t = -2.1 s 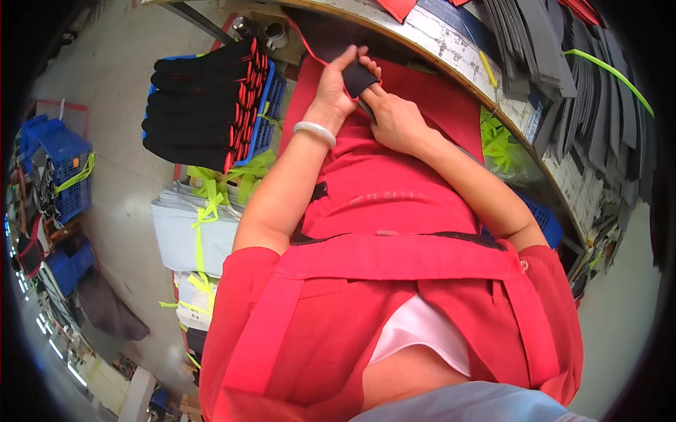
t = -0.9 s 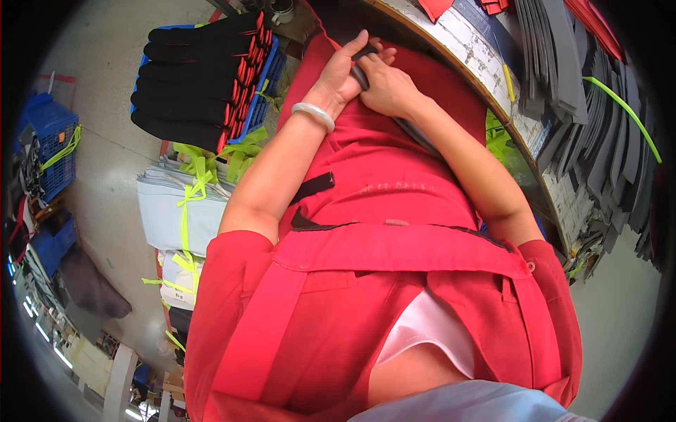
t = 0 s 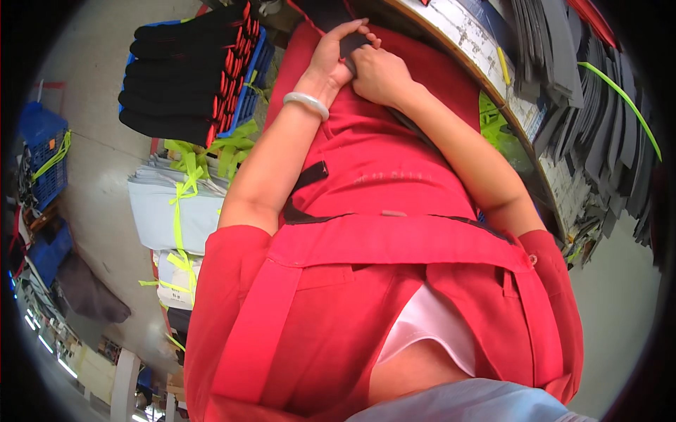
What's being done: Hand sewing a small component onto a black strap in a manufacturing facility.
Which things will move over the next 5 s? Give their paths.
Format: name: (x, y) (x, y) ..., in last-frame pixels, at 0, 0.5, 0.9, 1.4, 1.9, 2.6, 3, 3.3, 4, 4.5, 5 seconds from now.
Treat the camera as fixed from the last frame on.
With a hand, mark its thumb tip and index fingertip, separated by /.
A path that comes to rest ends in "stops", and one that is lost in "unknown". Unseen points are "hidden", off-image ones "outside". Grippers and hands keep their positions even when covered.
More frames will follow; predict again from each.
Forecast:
black mesh strap sleeve with red backing: (325, 13) (327, 7) (316, 16) (317, 16) (316, 15) (315, 15) (309, 17) (323, 15) (312, 9) (303, 10) (258, 24)
gray foam strip: (393, 112) (405, 124) (362, 92) (387, 108) (358, 76) (352, 69) (353, 80) (348, 56) (348, 74) (343, 66) hidden
left hand: (357, 23)/(367, 23) (349, 16)/(363, 20) (342, 23)/(356, 21) (342, 15)/(357, 18) (343, 16)/(358, 20) (343, 16)/(364, 21) (340, 20)/(351, 19) (352, 22)/(368, 25) (343, 27)/(358, 24) (343, 21)/(355, 24) (314, 50)/(326, 47)
right hand: (363, 77)/(353, 57) (369, 82)/(356, 59) (362, 93)/(350, 68) (360, 73)/(358, 65) (367, 84)/(349, 57) (358, 76)/(346, 52) (363, 99)/(352, 67) (361, 74)/(347, 45) (366, 80)/(352, 59) (360, 66)/(355, 61) (336, 104)/(322, 92)

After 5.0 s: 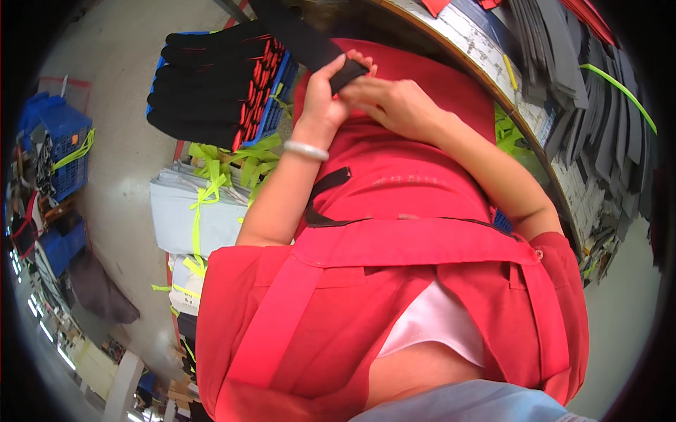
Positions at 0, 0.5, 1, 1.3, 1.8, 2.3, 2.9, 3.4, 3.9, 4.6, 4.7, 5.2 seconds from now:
black mesh strap sleeve with red backing: (290, 30) (328, 32) (390, 31) (336, 32) (281, 12) (269, 33) (272, 36) (253, 36) (295, 52) (308, 67) (302, 71) (244, 77)
left hand: (341, 56)/(352, 54) (367, 84)/(387, 91) (406, 160)/(398, 178) (376, 80)/(375, 60) (335, 57)/(340, 58) (332, 50)/(336, 54) (328, 46)/(330, 44) (330, 51)/(323, 45) (304, 36)/(306, 32) (251, 17)/(252, 18) (226, 17)/(227, 16) outside
right hand: (362, 105)/(349, 94) (328, 45)/(325, 41) outside (341, 3)/outside (362, 100)/(363, 88) (362, 76)/(365, 66) (357, 86)/(357, 103) (386, 47)/(380, 45) (362, 87)/(377, 90) (384, 111)/(394, 111) (381, 114)/(392, 115) outside

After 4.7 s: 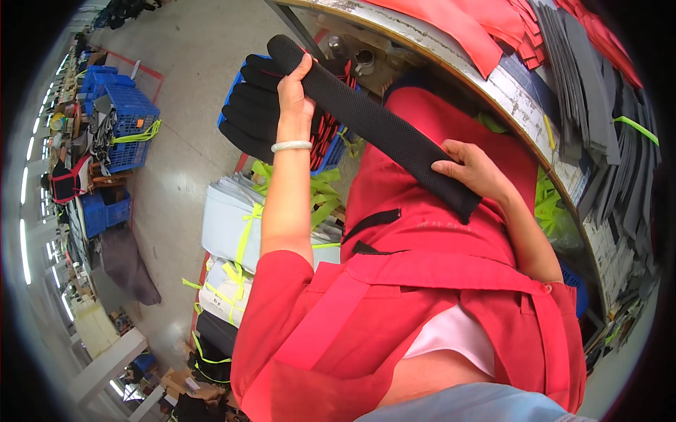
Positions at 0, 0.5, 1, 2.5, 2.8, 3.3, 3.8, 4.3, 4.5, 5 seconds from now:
black mesh strap sleeve with red backing: (372, 119) (327, 118) (368, 179) (384, 202) (375, 196) (367, 206) (375, 214) (367, 211) (364, 217) (370, 207)
thin metal needle: hidden hidden hidden hidden hidden (434, 149) (439, 159) (427, 157) (424, 165) (427, 153)
left hand: (311, 57)/(312, 56) (382, 61)/(378, 53) (422, 127)/(419, 124) (447, 149)/(444, 145) (421, 136)/(428, 140) (417, 160)/(422, 152) (428, 170)/(432, 164) (414, 162)/(420, 156) (415, 171)/(420, 166) (411, 154)/(417, 149)
right hand: (433, 166)/(442, 169) (429, 59)/(418, 36) (438, 75)/(425, 93) (438, 117)/(443, 133) (457, 133)/(455, 141) (446, 158)/(444, 159) (447, 162)/(440, 174) (439, 164)/(437, 170) (430, 168)/(429, 173) (436, 162)/(430, 171)

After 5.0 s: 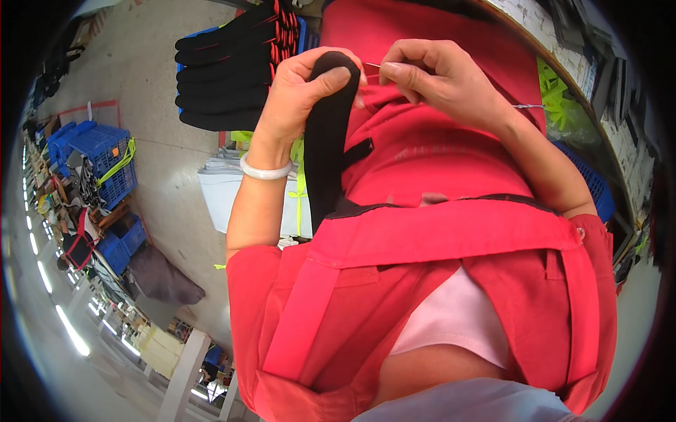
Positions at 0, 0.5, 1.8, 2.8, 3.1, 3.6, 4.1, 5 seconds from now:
black mesh strap sleeve with red backing: (323, 156) (334, 150) (279, 20) (280, 4) (264, 17) (264, 25) (291, 24) (316, 43)
left hand: (350, 75)/(359, 65) (364, 66)/(372, 57) (317, 24)/(321, 17) (368, 48)/(370, 43) (342, 31)/(350, 22) (290, 9)/(309, 0) (325, 8)/(335, 2) (195, 64)/(208, 54)
right hand: (389, 73)/(386, 86) (396, 70)/(391, 87) (344, 83)/(354, 89) (364, 39)/(363, 43) (367, 41)/(368, 46) (383, 36)/(379, 32) (394, 33)/(387, 31) (418, 37)/(408, 27)

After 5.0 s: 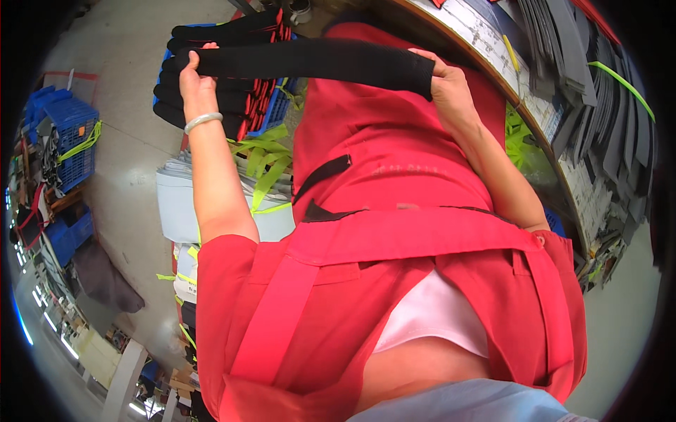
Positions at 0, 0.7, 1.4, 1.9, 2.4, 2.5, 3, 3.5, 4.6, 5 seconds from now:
black mesh strap sleeve with red backing: (312, 58) (318, 101) (314, 142) (319, 99) (245, 57) (241, 44) (315, 84) (218, 74) (199, 79) (230, 111)
left hand: (189, 52)/(205, 45) (342, 60)/(340, 47) (375, 60)/(374, 60) (353, 63)/(347, 62) (326, 41)/(320, 33) (329, 40)/(320, 31) (189, 59)/(197, 57) (309, 77)/(315, 69) (290, 100)/(290, 95) (146, 112)/(152, 103)
right hand: (409, 70)/(401, 60) (403, 67)/(389, 67) (386, 64)/(386, 71) (379, 40)/(384, 46) (372, 33)/(373, 46) (363, 44)/(367, 52) (427, 81)/(429, 90) (301, 57)/(309, 65) (285, 77)/(290, 69) (336, 89)/(338, 83)

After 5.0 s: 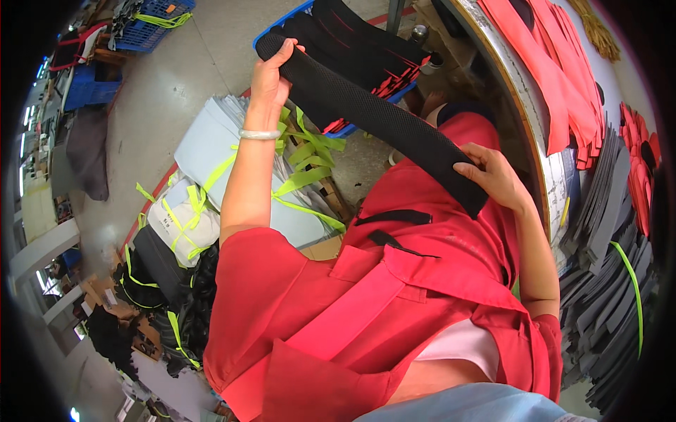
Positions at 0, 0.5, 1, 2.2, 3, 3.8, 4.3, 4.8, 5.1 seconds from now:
black mesh strap sleeve with red backing: (375, 116) (377, 119) (327, 76) (295, 77) (296, 82) hidden hidden hidden hidden
coral red strap sleeve: (539, 69) (539, 69) (539, 69) (539, 69) (539, 69) (521, 78) (497, 163) (500, 163) (514, 143)
gray foam strip: hidden hidden hidden hidden hidden (622, 212) (623, 234) (616, 229) (532, 187)
left hand: (286, 42)/(294, 40) (313, 58)/(314, 57) (377, 133)/(378, 135) (327, 109)/(330, 116) (341, 126)/(353, 137) (503, 94)/(512, 111) (514, 80)/(513, 82) (514, 76)/(515, 79) (506, 57)/(520, 73)
right hand: (458, 167)/(458, 161) (444, 163)/(444, 158) (411, 128)/(408, 123) (415, 137)/(409, 134) (416, 137)/(410, 132) (534, 171)/(540, 155) (591, 248)/(603, 248) (598, 254)/(600, 252) (535, 253)/(538, 242)

